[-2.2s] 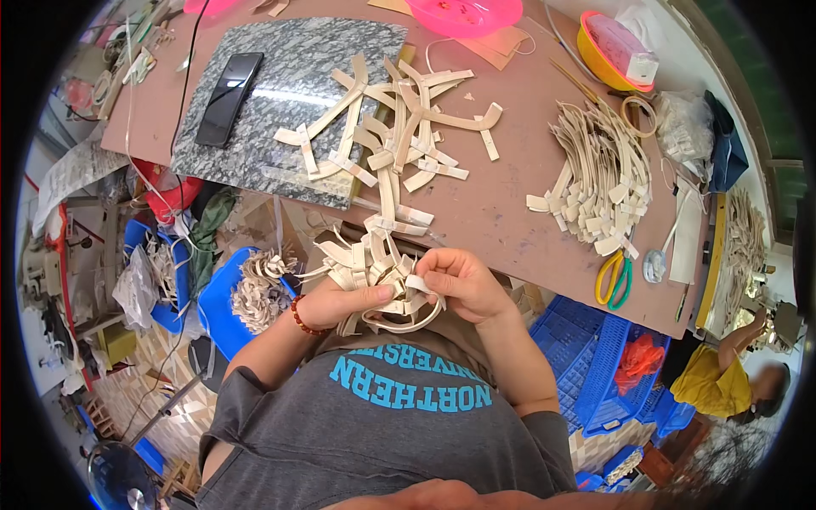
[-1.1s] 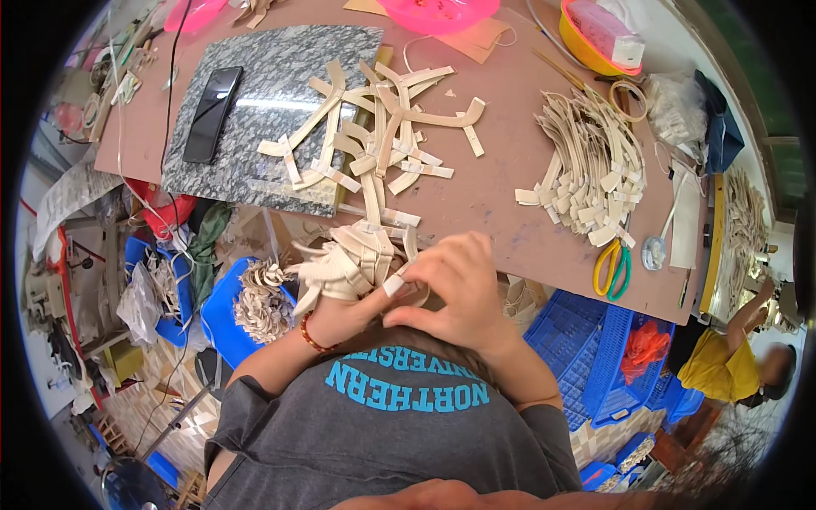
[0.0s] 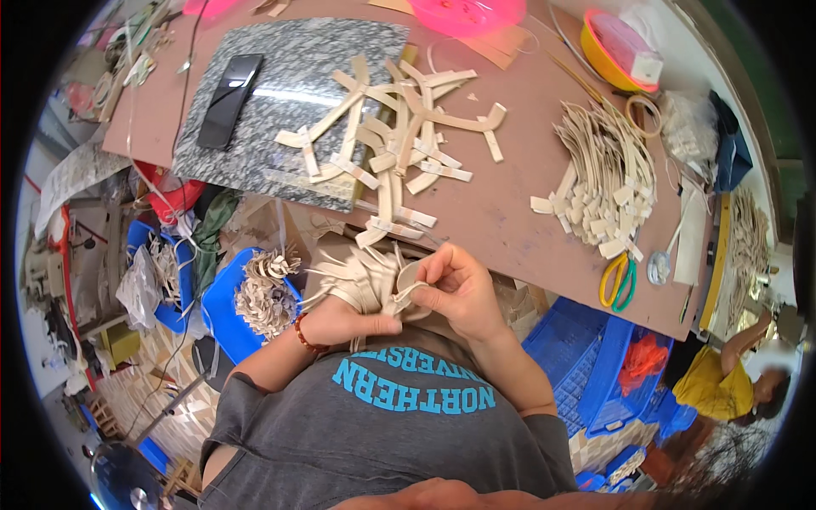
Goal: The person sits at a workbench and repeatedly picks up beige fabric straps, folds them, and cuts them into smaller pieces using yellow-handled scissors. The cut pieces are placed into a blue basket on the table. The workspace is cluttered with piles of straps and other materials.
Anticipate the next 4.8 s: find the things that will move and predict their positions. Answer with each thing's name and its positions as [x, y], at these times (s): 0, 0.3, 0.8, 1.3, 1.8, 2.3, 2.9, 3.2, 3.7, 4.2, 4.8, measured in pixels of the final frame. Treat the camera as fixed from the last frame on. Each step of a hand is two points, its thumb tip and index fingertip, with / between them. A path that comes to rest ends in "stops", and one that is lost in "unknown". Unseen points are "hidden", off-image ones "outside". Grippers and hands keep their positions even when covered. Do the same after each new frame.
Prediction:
bundle of folded beige straps: [363, 280] [355, 288] [268, 236] [269, 232] [287, 232] [283, 275] [266, 274] [297, 289] [307, 319] [332, 340] [263, 279]
thin white tie strip: [402, 223] [402, 223] [402, 223] [376, 206] [379, 208] [333, 240] [305, 213] [297, 226] [311, 249] [324, 259] [245, 286]
left hand: [400, 325]/[407, 299] [346, 329]/[363, 311] [273, 223]/[276, 215] [274, 214]/[269, 207] [298, 224]/[296, 222] [286, 305]/[289, 292] [237, 290]/[241, 277] [268, 306]/[274, 291] [263, 328]/[265, 313] [323, 354]/[322, 331] [233, 324]/[235, 320]
right hand: [413, 294]/[431, 282] [403, 264]/[415, 251] [380, 235]/[371, 221] [410, 230]/[400, 202] [355, 207]/[338, 219] [361, 203]/[343, 214] [306, 297]/[312, 296] [270, 308]/[272, 300] [268, 307]/[273, 309] [283, 358]/[269, 341] [260, 316]/[234, 288]

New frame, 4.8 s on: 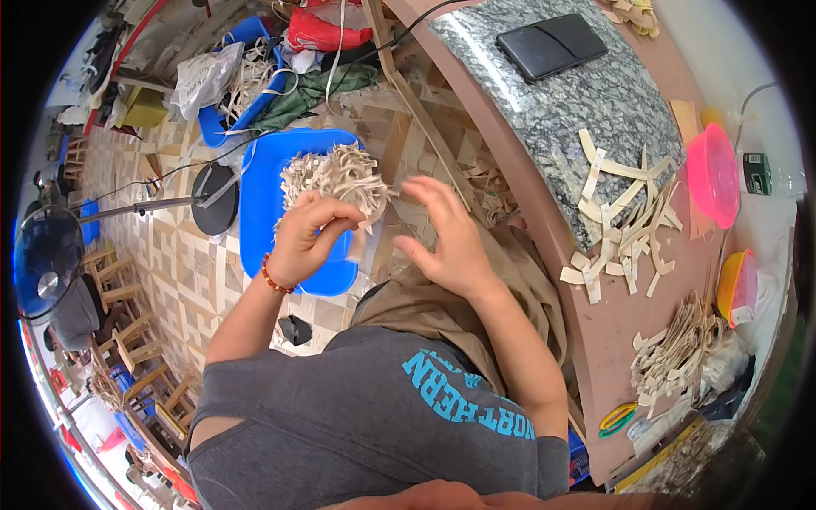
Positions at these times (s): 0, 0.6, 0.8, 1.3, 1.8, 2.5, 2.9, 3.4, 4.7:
thin white tie strip: [393, 194] [438, 245] [514, 227] [552, 222] [554, 220] [553, 217] [594, 261] [594, 261] hidden
beige branched strap: [654, 249] [654, 249] [654, 249] [654, 249] [654, 249] [654, 249] [654, 249] [652, 257] [634, 352]
left hand: [350, 222]/[356, 220] [361, 221]/[362, 224] [466, 198]/[465, 203] [523, 188]/[531, 194] [528, 175]/[530, 188] [514, 176]/[506, 177] [599, 236]/[610, 237] [622, 236]/[632, 248] [636, 318]/[636, 319]
right hand: [400, 244]/[401, 194] [509, 261]/[505, 271] [561, 269]/[560, 270] [584, 258]/[582, 259] [589, 258]/[586, 262] [600, 259]/[599, 260] [653, 276]/[659, 271] [641, 282]/[652, 290] [657, 363]/[660, 358]

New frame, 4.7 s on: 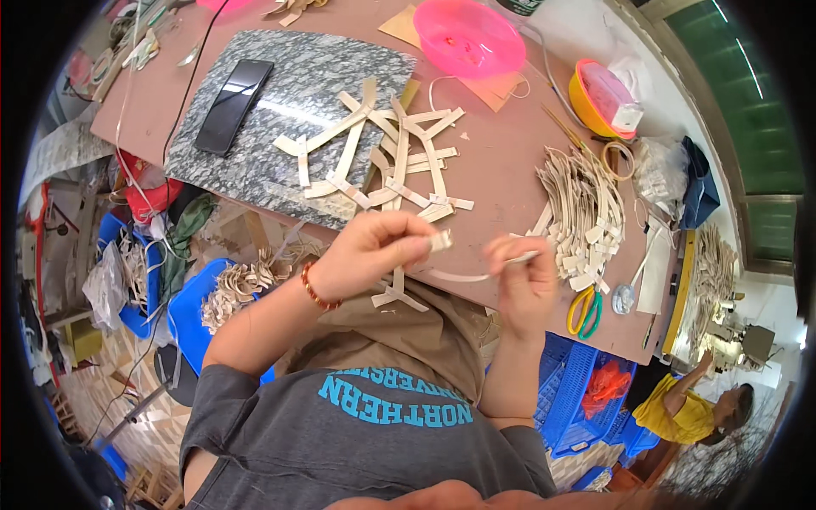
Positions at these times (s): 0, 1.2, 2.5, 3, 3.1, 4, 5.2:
beige branched strap: [459, 275] [421, 316] [416, 288] [415, 293] [413, 297] hidden [388, 269]
beige branched strap: [398, 278] [398, 278] [398, 278] [398, 278] [398, 278] [405, 274] [427, 344]
left hand: [425, 247]/[436, 245] [411, 286]/[409, 294] [400, 294]/[406, 285] [393, 301]/[408, 292] [392, 306]/[405, 301] [434, 213]/[438, 188] [415, 299]/[414, 303]
right hand: [509, 260]/[509, 253] [429, 299]/[432, 294] [410, 302]/[430, 295] [427, 291]/[435, 288] [423, 296]/[432, 291] [423, 311]/[428, 304] [431, 309]/[433, 304]

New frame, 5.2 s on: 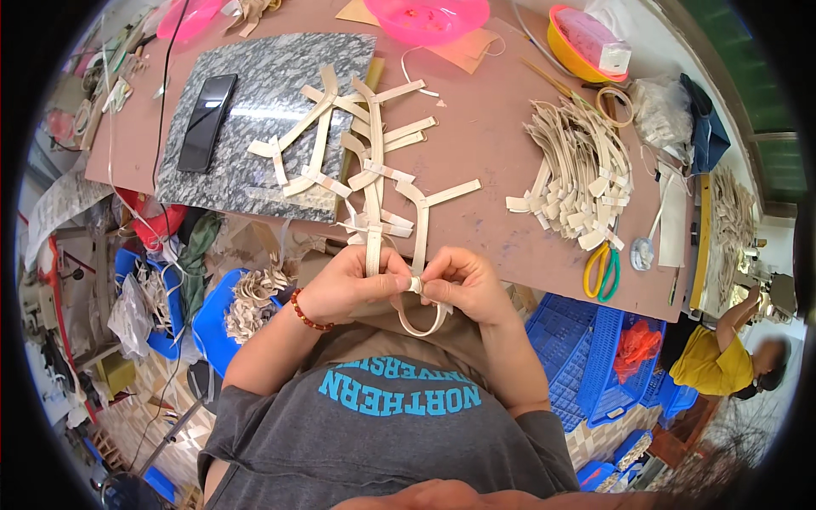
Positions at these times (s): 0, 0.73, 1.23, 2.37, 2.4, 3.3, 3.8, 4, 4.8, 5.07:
beige branched strap: [374, 252] [359, 254] [339, 261] [279, 241] [268, 227] [344, 232] [342, 258] [348, 265] [319, 285] [320, 285]
beige branched strap: [421, 325] [408, 284] [417, 262] [311, 234] [299, 219] [384, 244] [367, 264] [373, 274] [355, 261] [353, 257]
beige branched strap: [422, 232] [422, 232] [422, 232] [422, 232] [422, 232] [438, 302] [406, 327] [409, 334] [404, 263] [402, 266]
left hand: [405, 279]/[406, 283] [396, 282]/[397, 284] [390, 277]/[400, 267] [339, 277]/[364, 240] [321, 246]/[348, 210] [388, 267]/[394, 263] [386, 278]/[396, 284] [390, 289]/[398, 292] [383, 282]/[385, 274] [382, 275]/[387, 264]
right hand: [425, 288]/[428, 282] [409, 295]/[427, 276] [421, 282]/[434, 277] [448, 260]/[455, 253] [454, 258]/[462, 252] [477, 255]/[475, 252] [411, 270]/[409, 270] [406, 285]/[406, 281] [394, 297]/[404, 280] [402, 289]/[416, 286]

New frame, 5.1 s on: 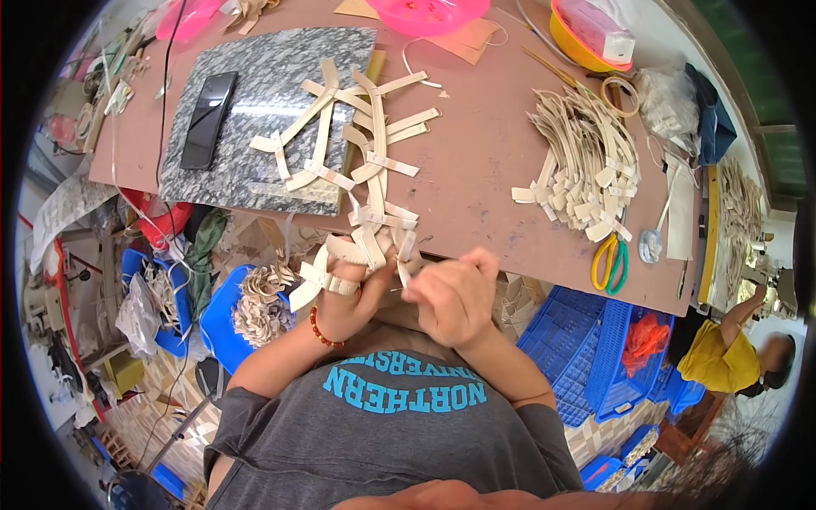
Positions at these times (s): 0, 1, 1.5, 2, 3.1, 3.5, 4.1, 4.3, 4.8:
beige branched strap: [324, 279] [226, 239] hidden hidden hidden hidden hidden hidden hidden
beige branched strap: [354, 250] [241, 228] hidden hidden hidden hidden hidden hidden hidden
beige branched strap: [405, 259] [253, 221] hidden hidden hidden hidden hidden hidden hidden
beige branched strap: [379, 125] [379, 125] [379, 145] [415, 127] [421, 307] [418, 315] [404, 269] [413, 250] [406, 254]
left hand: [386, 268]/[391, 257] [266, 264]/[280, 170] [412, 79]/[406, 73] [432, 104]/[416, 79] [400, 262]/[404, 265] [399, 279]/[399, 282] [392, 274]/[395, 271] [392, 271]/[399, 264] [386, 274]/[400, 263]
right hand: [406, 282]/[420, 279] [411, 169]/[421, 163] [405, 165]/[417, 160] [435, 159]/[442, 150] [422, 254]/[424, 248] [416, 275]/[422, 266] [399, 281]/[417, 260] [398, 287]/[412, 269] [421, 263]/[433, 258]

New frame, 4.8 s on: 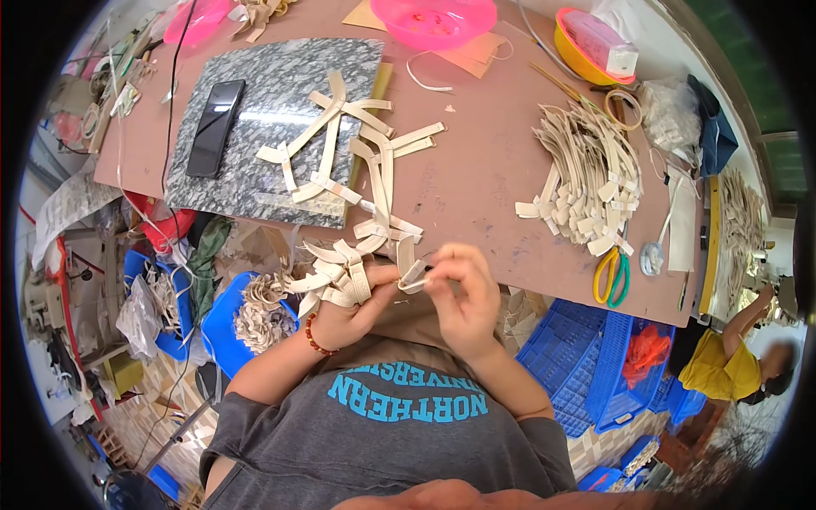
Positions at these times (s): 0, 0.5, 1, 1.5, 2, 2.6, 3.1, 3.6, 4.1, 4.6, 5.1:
beige branched strap: [411, 268] [368, 303] hidden hidden hidden hidden hidden hidden hidden hidden hidden
beige branched strap: [386, 177] [386, 177] [385, 201] [458, 115] [437, 169] [404, 322] [409, 328] [402, 265] [401, 261] [377, 315] hidden
beige branched strap: [376, 187] [376, 187] [376, 187] [376, 187] [376, 187] [376, 187] [376, 187] [376, 187] [376, 187] [376, 187] [422, 212]
left hand: [390, 287]/[404, 277] [372, 354]/[400, 355] [424, 131]/[429, 115] [443, 56]/[430, 58] [373, 180]/[372, 177] [380, 268]/[376, 285] [385, 300]/[390, 298] [387, 285]/[391, 278] [385, 287]/[389, 278] [367, 368]/[384, 380] [445, 154]/[442, 120]
right hand: [425, 278]/[438, 273] [391, 266]/[400, 259] [407, 245]/[419, 234] [453, 237]/[464, 220] [468, 173]/[459, 163] [406, 273]/[399, 287] [398, 312]/[409, 312] [403, 283]/[420, 274] [416, 272]/[424, 272] [402, 278]/[407, 266] [451, 247]/[465, 238]

